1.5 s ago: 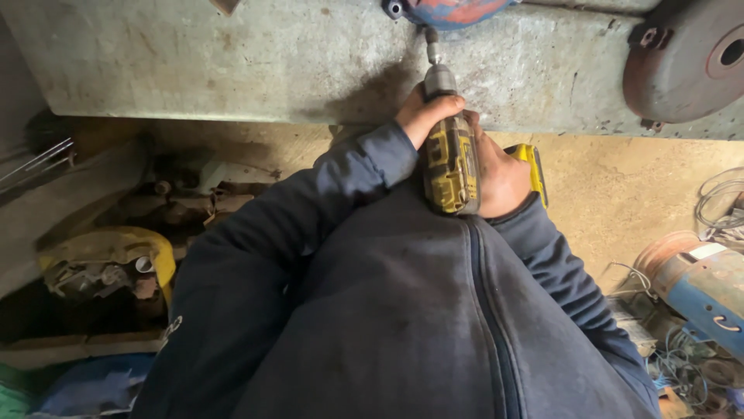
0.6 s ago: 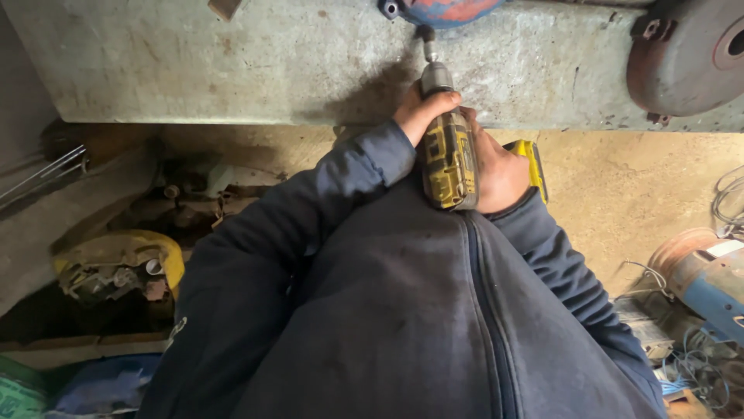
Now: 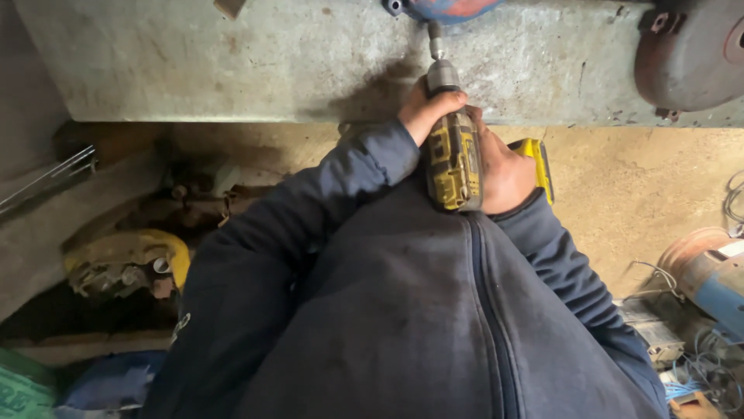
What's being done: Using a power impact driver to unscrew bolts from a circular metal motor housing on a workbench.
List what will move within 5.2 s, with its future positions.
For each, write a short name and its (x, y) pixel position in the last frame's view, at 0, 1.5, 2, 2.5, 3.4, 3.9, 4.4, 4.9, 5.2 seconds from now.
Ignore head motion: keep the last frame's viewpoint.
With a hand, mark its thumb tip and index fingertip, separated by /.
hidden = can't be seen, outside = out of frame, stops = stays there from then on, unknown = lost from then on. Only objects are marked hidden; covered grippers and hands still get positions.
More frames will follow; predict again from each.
left hand: (460, 97)/(459, 92) (459, 93)/(454, 82) (458, 93)/(451, 82) (458, 92)/(454, 83) (453, 92)/(449, 86) (447, 90)/(444, 83) (462, 95)/(455, 86) (449, 89)/(447, 84) (447, 90)/(441, 81)

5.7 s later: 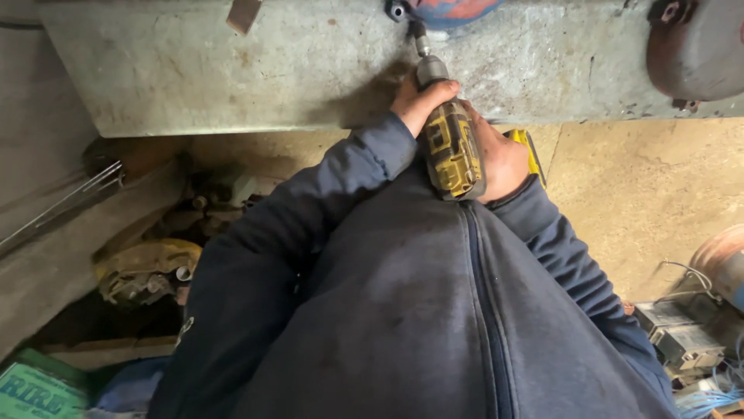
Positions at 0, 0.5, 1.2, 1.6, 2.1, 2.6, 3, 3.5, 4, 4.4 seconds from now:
yellow and black cordless impact driver: (452, 141) (451, 138) (452, 141) (452, 145) (447, 129) (444, 121) (439, 107) (442, 95) (476, 98) (454, 125)
left hand: (451, 84)/(442, 73) (447, 82)/(440, 71) (446, 84)/(438, 67) (445, 85)/(435, 68) (439, 68)/(445, 68) (439, 151)/(467, 90) (427, 126)/(456, 68) (428, 94)/(452, 42) (457, 90)/(469, 33) (432, 133)/(455, 88)
right hand: (439, 159)/(464, 98) (441, 163)/(467, 99) (443, 162)/(463, 99) (446, 160)/(462, 98) (445, 145)/(463, 75) (447, 137)/(441, 94) (449, 129)/(451, 70) (450, 121)/(453, 63) (499, 147)/(501, 122) (464, 153)/(471, 123)

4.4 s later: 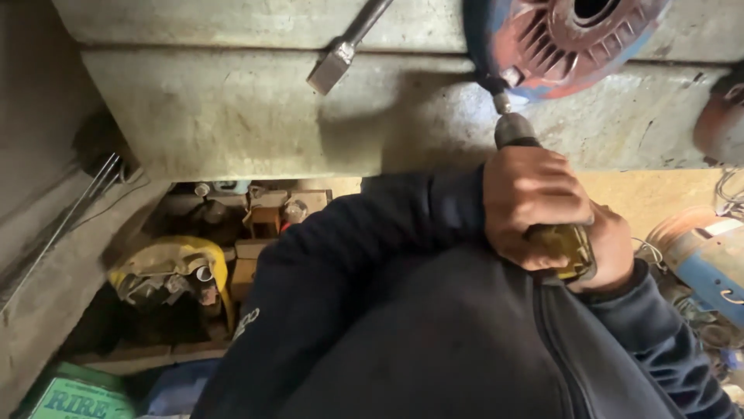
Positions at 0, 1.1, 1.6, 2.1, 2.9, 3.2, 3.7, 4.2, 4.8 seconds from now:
yellow and black cordless impact driver: (551, 229) (534, 220) (600, 202) (609, 207) (563, 233) (565, 233) (567, 239) stops
left hand: (562, 259)/(582, 219) (538, 245)/(557, 204) (612, 228)/(607, 188) (606, 246)/(613, 194) (570, 268)/(586, 219) (572, 268)/(588, 220) (576, 274)/(588, 225) (576, 274)/(587, 229) (577, 268)/(597, 227)
right hand: (537, 240)/(547, 214) (520, 221)/(526, 199) (591, 206)/(597, 197) (690, 217)/(692, 206) (545, 231)/(549, 209) (543, 233)/(548, 208) (549, 233)/(553, 209) (539, 234)/(547, 216) (542, 243)/(546, 221)

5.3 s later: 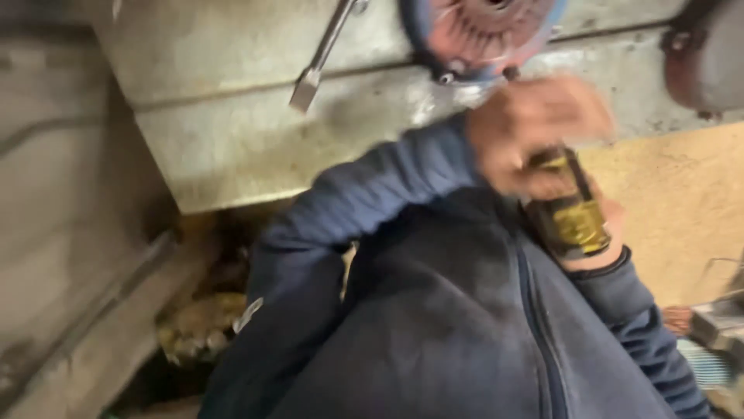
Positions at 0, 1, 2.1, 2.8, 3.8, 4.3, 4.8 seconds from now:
yellow and black cordless impact driver: (560, 198) (530, 211) (464, 194) stops
red and blue finned round motor housing: (488, 28) hidden (551, 28) stops
right hand: (540, 202)/(553, 176) (516, 227)/(532, 189) (462, 213)/(480, 188) (459, 213)/(477, 187) (456, 210)/(477, 185) (460, 209)/(482, 185) (461, 212)/(483, 184)

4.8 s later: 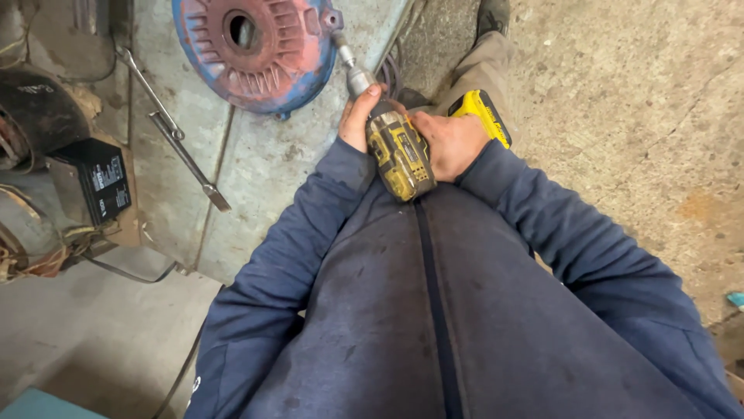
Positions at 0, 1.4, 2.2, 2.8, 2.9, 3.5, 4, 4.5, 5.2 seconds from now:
yellow and black cordless impact driver: (398, 147) (396, 143) (392, 148) (393, 146) (394, 144) (397, 134) (400, 122) stops
left hand: (372, 88)/(385, 86) (368, 86)/(381, 84) (361, 93)/(373, 90) (362, 92)/(374, 92) (364, 89)/(375, 91) (367, 76)/(379, 77) (370, 64)/(383, 65) (370, 69)/(382, 72) (369, 70)/(378, 69)
right hand: (413, 159)/(410, 120) (408, 157)/(409, 119) (410, 158)/(409, 127) (408, 158)/(401, 121) (410, 157)/(404, 121) (412, 145)/(412, 114) (417, 136)/(418, 106) (418, 135)/(421, 108) (416, 142)/(416, 111)

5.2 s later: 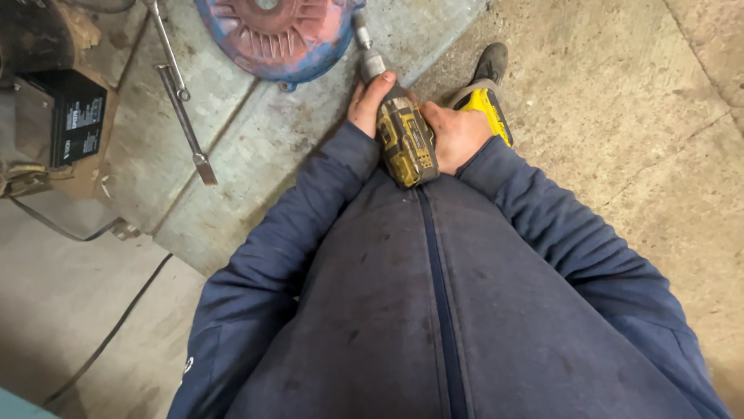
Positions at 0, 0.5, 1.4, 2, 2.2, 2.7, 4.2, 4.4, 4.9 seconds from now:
left hand: (387, 75)/(393, 77) (385, 76)/(391, 79) (382, 81)/(394, 90) (384, 79)/(392, 82) (382, 84)/(391, 87) (372, 89)/(381, 92) (376, 85)/(383, 81) stops

